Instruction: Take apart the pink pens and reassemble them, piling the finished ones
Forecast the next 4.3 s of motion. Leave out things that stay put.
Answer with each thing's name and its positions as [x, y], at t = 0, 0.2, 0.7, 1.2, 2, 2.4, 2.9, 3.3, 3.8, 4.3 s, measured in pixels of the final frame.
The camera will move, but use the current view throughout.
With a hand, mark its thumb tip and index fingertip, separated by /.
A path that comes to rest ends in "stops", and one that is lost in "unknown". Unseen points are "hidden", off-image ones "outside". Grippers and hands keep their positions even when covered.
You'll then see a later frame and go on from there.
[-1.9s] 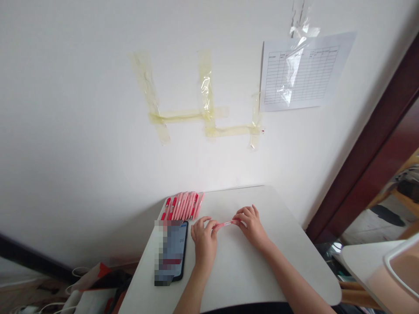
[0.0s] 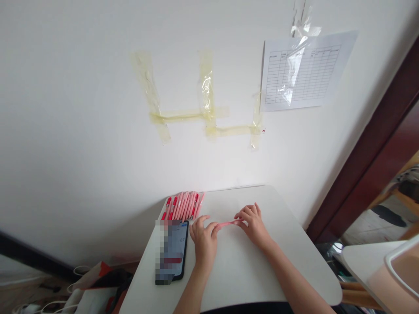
pink pen: [229, 223] [229, 222] [228, 222] [229, 222] [229, 220] [232, 217] [253, 219] stops
right hand: [236, 220]/[235, 219] [237, 222]/[235, 218] [235, 220]/[235, 218] [235, 220]/[235, 219] [240, 214]/[240, 211] [241, 211]/[243, 212] [259, 202]/[258, 204] [263, 203]/[263, 212] stops

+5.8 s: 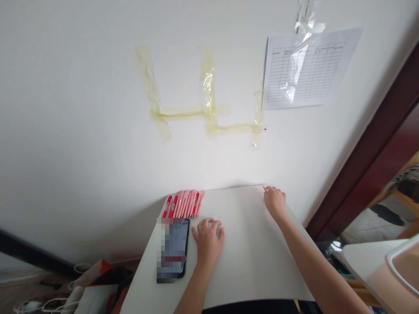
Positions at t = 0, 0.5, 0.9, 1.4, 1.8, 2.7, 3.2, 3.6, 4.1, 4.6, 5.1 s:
pink pen (barrel): [201, 202] [201, 202] [201, 202] [201, 202] [201, 202] [201, 202] [201, 202] [201, 202] [201, 202] [203, 199] [227, 210]
left hand: [219, 230]/[221, 226] [223, 232]/[224, 225] [244, 259]/[239, 233] [249, 257]/[248, 234] [247, 247]/[247, 229] [245, 248]/[247, 230] [245, 248]/[246, 230] [244, 248]/[244, 231] [217, 222]/[219, 211] [198, 203]/[203, 198] [218, 214]/[220, 216]
right hand: [267, 191]/[266, 191] [267, 190]/[269, 192] [264, 209]/[273, 199] [259, 204]/[273, 195] [258, 201]/[270, 192] [275, 204]/[270, 199] [276, 205]/[270, 199] [264, 203]/[256, 196] [250, 210]/[244, 204] stops

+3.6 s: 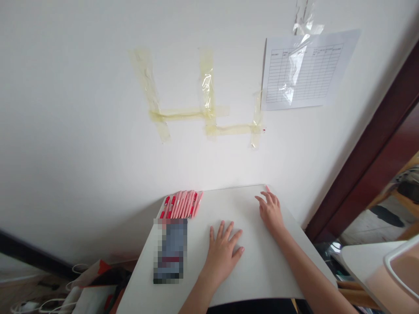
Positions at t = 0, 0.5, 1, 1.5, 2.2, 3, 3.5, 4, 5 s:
pink pen (barrel): [198, 202] [198, 202] [201, 199] [225, 211] [232, 220] stops
left hand: [242, 249]/[243, 232] [216, 223]/[218, 212] [197, 204]/[202, 198] [217, 215]/[219, 217] [223, 224]/[225, 224] [220, 223]/[222, 220] [219, 223]/[221, 223] [217, 222]/[221, 226] [218, 220]/[219, 223]
right hand: [263, 204]/[255, 197] [249, 211]/[243, 205] [249, 211]/[243, 205] [250, 211]/[244, 206] [241, 218]/[238, 210] [243, 216]/[240, 216] [243, 215]/[239, 217] [244, 213]/[240, 215] [244, 215]/[243, 216]

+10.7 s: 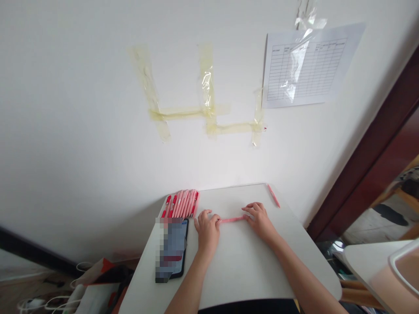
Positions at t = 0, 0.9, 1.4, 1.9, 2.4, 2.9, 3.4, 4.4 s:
pink pen (barrel): [235, 219] [237, 217] [243, 214] stops
pink pen tip with white refill: hidden [223, 219] [222, 217] [220, 214] [222, 216] [217, 213] [218, 213] [213, 213]
left hand: [217, 222]/[220, 221] [216, 221]/[219, 220] [212, 220]/[215, 218] [210, 219]/[212, 216] [216, 222]/[215, 223] [216, 218]/[214, 224] [217, 218]/[214, 221] [213, 218]/[210, 220]

